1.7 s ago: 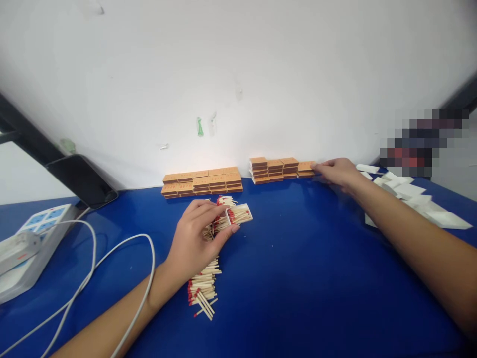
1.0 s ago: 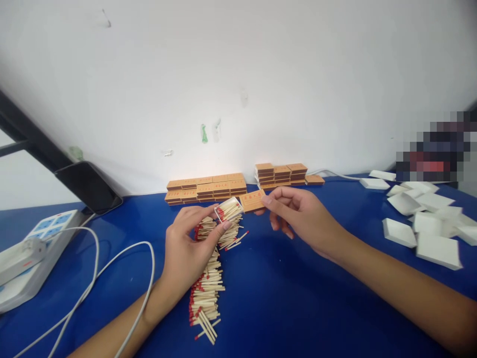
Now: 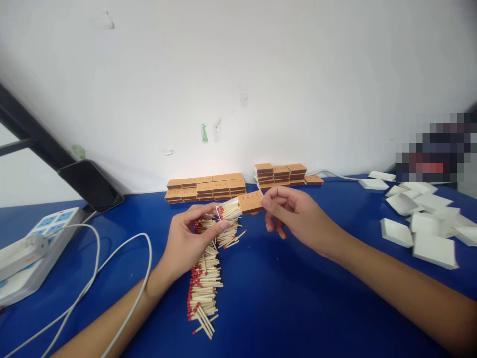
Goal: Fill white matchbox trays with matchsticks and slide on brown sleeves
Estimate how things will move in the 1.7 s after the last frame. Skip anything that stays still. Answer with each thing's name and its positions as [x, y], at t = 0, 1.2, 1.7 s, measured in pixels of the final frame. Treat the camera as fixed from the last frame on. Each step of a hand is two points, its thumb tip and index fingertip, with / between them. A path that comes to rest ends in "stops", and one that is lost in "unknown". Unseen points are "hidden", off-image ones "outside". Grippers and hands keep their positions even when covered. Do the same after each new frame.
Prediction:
brown matchbox sleeve: [251, 202] [241, 227] [238, 228]
left hand: [226, 223]/[222, 207] [245, 243]/[236, 210] [245, 248]/[235, 218]
right hand: [257, 198]/[266, 209] [250, 218]/[239, 209] [248, 228]/[233, 207]

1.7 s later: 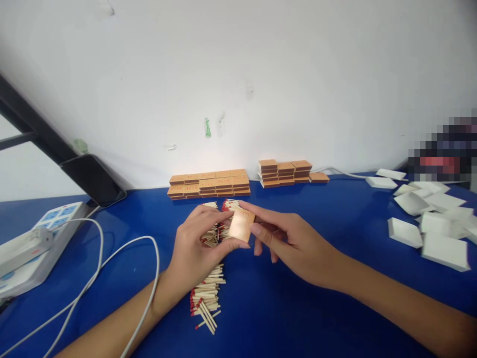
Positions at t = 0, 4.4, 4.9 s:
brown matchbox sleeve: [241, 225] [190, 185] [190, 185]
right hand: [251, 225]/[236, 204] [343, 192]/[358, 196] unknown

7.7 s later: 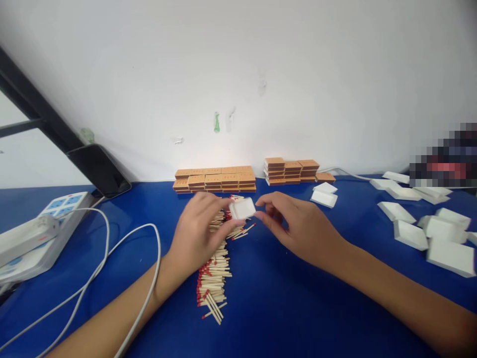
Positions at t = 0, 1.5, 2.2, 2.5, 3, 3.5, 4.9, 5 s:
white matchbox tray: [242, 208] [230, 197] [231, 202] [247, 214] [231, 199] [234, 202] stops
red-tipped matchstick: hidden [241, 241] [248, 233] [250, 216] hidden hidden hidden hidden
red-tipped matchstick: hidden hidden hidden hidden hidden [249, 242] [246, 261] [246, 261]
red-tipped matchstick: hidden hidden hidden hidden hidden [251, 239] [252, 233] [255, 230]
left hand: [243, 222]/[238, 204] [229, 205]/[224, 193] [232, 210]/[226, 199] [247, 227]/[244, 207] [229, 207]/[224, 195] [233, 211]/[227, 199] stops
right hand: [260, 214]/[259, 214] [248, 240]/[250, 243] [260, 225]/[262, 231] [264, 210]/[264, 216] [245, 236]/[240, 237] [259, 235]/[263, 241] [255, 230]/[258, 234] [259, 227]/[260, 232]

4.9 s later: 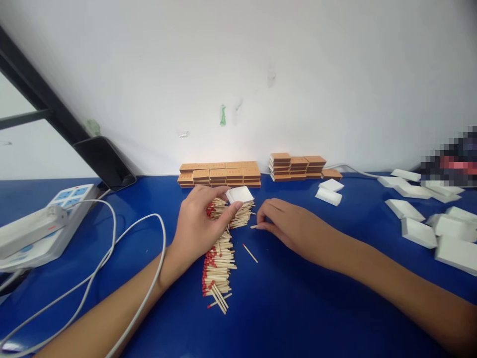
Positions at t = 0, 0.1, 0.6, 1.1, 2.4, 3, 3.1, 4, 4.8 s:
white matchbox tray: [239, 195] [239, 195] [241, 198] [257, 209] [239, 190] [240, 193] [240, 193] [240, 194] [245, 197]
red-tipped matchstick: [256, 227] [259, 223] [267, 206] [257, 207] hidden hidden hidden hidden hidden
left hand: [239, 203]/[233, 192] [238, 203]/[233, 191] [242, 207]/[235, 195] [256, 225]/[252, 201] [236, 200]/[230, 185] [238, 203]/[232, 186] [239, 203]/[232, 186] [239, 204]/[232, 187] [245, 207]/[237, 191]
right hand: [259, 223]/[262, 228] [263, 220]/[264, 225] [270, 208]/[267, 212] [263, 204]/[263, 203] [251, 227]/[252, 232] [256, 231]/[259, 235] [256, 232]/[259, 234] [257, 230]/[261, 235] [273, 191]/[274, 193]

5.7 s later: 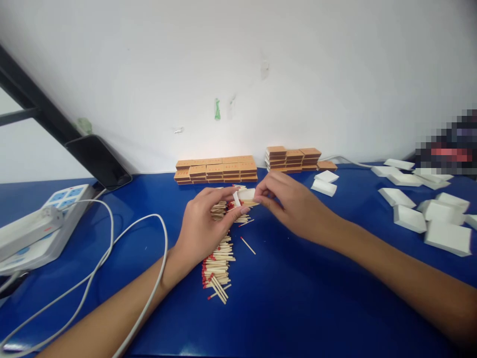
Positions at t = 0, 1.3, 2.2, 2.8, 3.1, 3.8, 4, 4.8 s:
white matchbox tray: [247, 198] [238, 191] [239, 193] [243, 197] [258, 212] [256, 210] [256, 211] [254, 203]
red-tipped matchstick: [248, 246] [248, 246] [248, 247] [260, 203] [258, 212] hidden hidden hidden
left hand: [246, 208]/[240, 192] [237, 200]/[228, 184] [239, 202]/[231, 185] [244, 207]/[237, 190] [259, 225]/[253, 201] [256, 220]/[250, 200] [257, 222]/[251, 201] [252, 215]/[245, 195]
right hand: [259, 194]/[262, 200] [261, 218]/[266, 223] [249, 242]/[260, 243] [267, 205]/[273, 209] [263, 209]/[267, 212] [268, 206]/[268, 209] [266, 207]/[266, 211] [277, 190]/[275, 195]

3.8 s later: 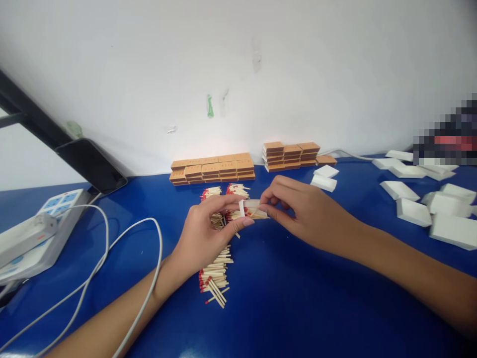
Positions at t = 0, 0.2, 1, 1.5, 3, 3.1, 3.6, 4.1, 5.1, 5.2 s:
white matchbox tray: [253, 209] [253, 210] [250, 203] [254, 215] [233, 188] [234, 188] [236, 191] [238, 193] [252, 206] [250, 208]
pair of red-tipped matchsticks: hidden hidden hidden hidden [254, 204] [258, 198] [276, 198] [269, 209] [255, 204] [253, 210]
left hand: [253, 220]/[246, 199] [254, 222]/[247, 200] [248, 215]/[241, 194] [257, 230]/[252, 205] [232, 198]/[223, 184] [232, 198]/[224, 184] [234, 200]/[227, 185] [237, 204]/[230, 187] [251, 219]/[243, 198] [253, 221]/[244, 200]
right hand: [265, 205]/[265, 208] [263, 206]/[263, 210] [274, 188]/[271, 193] [262, 211]/[259, 215] [264, 203]/[266, 208] [270, 198]/[272, 203] [284, 198]/[288, 204] [274, 207]/[278, 210] [264, 201]/[266, 206] [262, 205]/[263, 209]

